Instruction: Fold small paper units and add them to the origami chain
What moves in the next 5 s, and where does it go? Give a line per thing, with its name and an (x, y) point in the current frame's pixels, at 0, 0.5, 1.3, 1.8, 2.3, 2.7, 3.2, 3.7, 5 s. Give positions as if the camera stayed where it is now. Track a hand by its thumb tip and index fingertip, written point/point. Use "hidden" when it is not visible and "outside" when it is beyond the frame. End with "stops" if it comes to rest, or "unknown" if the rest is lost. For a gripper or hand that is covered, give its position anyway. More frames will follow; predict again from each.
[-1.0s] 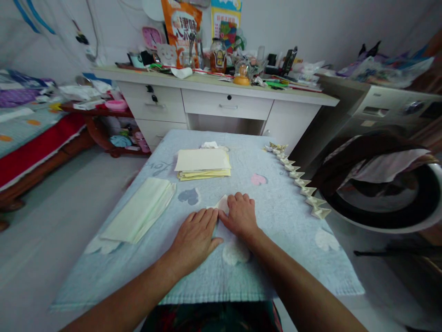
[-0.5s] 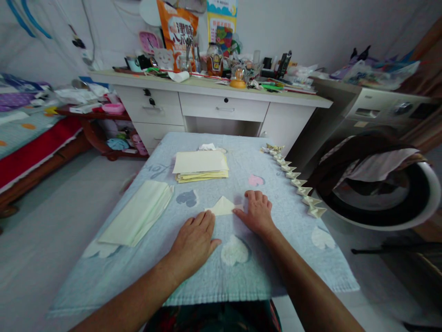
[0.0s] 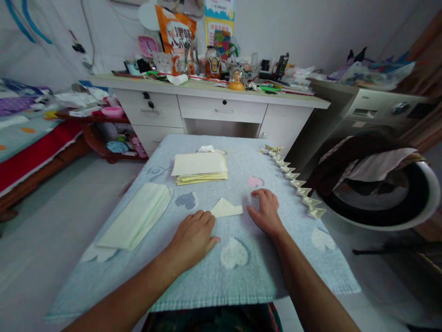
folded pale yellow paper: (224, 208) (227, 208) (229, 204) (225, 197) (225, 194) (226, 194) (226, 200) (220, 206) (220, 206)
left hand: (218, 239)/(215, 225) (223, 217)/(226, 212) (222, 212)/(226, 205) (220, 204)/(223, 199) (220, 205)/(224, 197) (220, 204)/(221, 197) (220, 208)/(222, 196) (219, 205)/(221, 194) (217, 207)/(220, 196)
right hand: (250, 206)/(252, 194) (243, 206)/(241, 203) (247, 201)/(246, 201) (221, 204)/(224, 211) (221, 200)/(221, 204) (221, 201)/(223, 204) (228, 203)/(228, 199) (224, 209)/(222, 202) (229, 204)/(219, 199)

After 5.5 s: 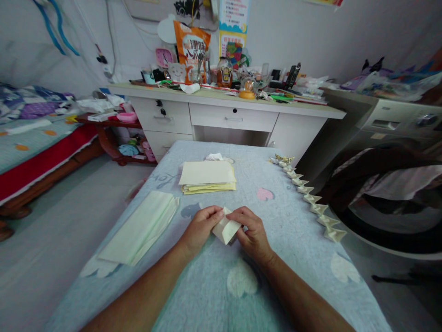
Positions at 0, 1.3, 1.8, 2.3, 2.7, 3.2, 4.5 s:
folded pale yellow paper: (226, 228) (222, 230) (230, 212) stops
left hand: (225, 212)/(227, 217) (223, 211)/(220, 216) (230, 218)/(224, 205) (229, 219)/(223, 203) (227, 218)/(225, 204) (231, 222)/(226, 203) (230, 221)/(225, 202)
right hand: (235, 224)/(225, 219) (228, 225)/(230, 229) (238, 211)/(239, 219) (235, 215)/(237, 202) (235, 223)/(229, 222) stops

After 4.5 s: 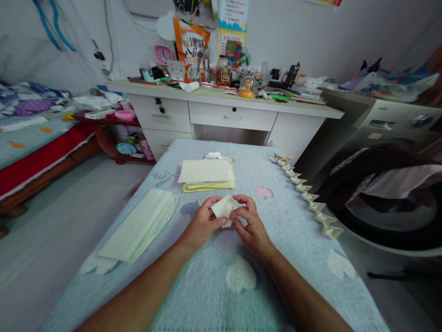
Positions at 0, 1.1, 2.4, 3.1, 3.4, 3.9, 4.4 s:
left hand: (229, 218)/(224, 200) (224, 217)/(221, 198) (230, 222)/(224, 199) (228, 223)/(222, 196) (227, 222)/(223, 194) (221, 208)/(219, 213) (218, 215)/(219, 201)
right hand: (236, 222)/(230, 221) (234, 224)/(226, 222) (229, 219)/(231, 202) (228, 219)/(231, 203) (228, 220)/(232, 202) stops

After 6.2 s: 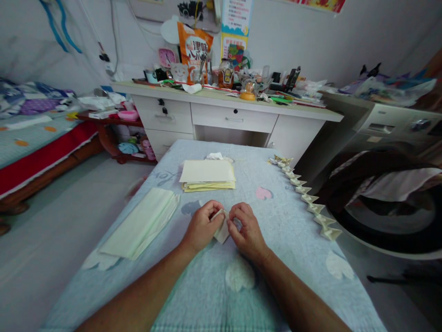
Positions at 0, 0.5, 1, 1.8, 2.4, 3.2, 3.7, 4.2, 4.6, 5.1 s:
folded pale yellow paper: (222, 228) (223, 229) (223, 231) (222, 232) (224, 231) (228, 230) (231, 230) (234, 222) (229, 224) (231, 228)
left hand: (224, 215)/(224, 214) (225, 215)/(223, 215) (225, 216)/(224, 215) (228, 218)/(224, 216) (230, 217)/(226, 215) (229, 217)/(227, 225) (230, 217)/(228, 223) (225, 216)/(221, 222) (219, 220)/(218, 223) (228, 228)/(234, 224)
right hand: (230, 223)/(229, 224) (231, 221)/(232, 224) (230, 221)/(232, 224) (227, 218)/(231, 223) (228, 218)/(234, 222) (231, 217)/(234, 222) (234, 215)/(237, 219) (239, 208)/(241, 213) (233, 211)/(233, 214) (232, 212)/(235, 211)

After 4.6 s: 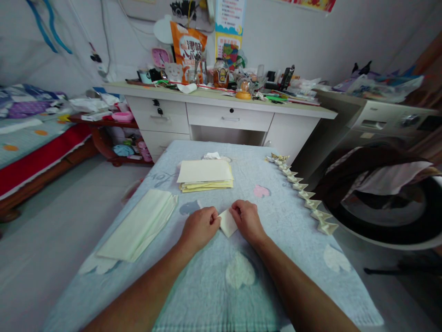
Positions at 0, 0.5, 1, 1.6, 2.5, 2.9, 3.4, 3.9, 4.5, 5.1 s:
left hand: (218, 219)/(217, 223) (227, 227)/(233, 222) (228, 230)/(234, 223) (224, 222)/(231, 222) (221, 220)/(230, 221) (229, 232)/(230, 221) (227, 238)/(229, 223) (228, 235)/(229, 223) (226, 232)/(229, 222) (224, 213)/(223, 205)
right hand: (231, 210)/(231, 213) (230, 211)/(234, 210) (237, 222)/(236, 220) (227, 224)/(234, 218) (222, 233)/(235, 216) (232, 230)/(236, 218) (234, 229)/(240, 213) (240, 219)/(244, 212) (235, 221)/(240, 214) (233, 217)/(235, 211)

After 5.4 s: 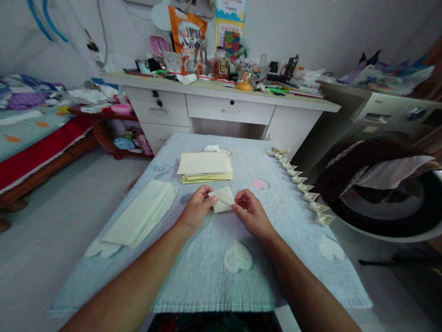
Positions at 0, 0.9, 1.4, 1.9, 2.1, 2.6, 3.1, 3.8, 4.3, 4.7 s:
right hand: (233, 205)/(237, 202) (236, 204)/(234, 204) (236, 204)/(234, 205) (235, 204)/(235, 207) (235, 203)/(235, 207) (235, 203)/(236, 208) (236, 200)/(237, 210) (231, 202)/(233, 210) (229, 206)/(231, 215) (230, 205)/(231, 214)

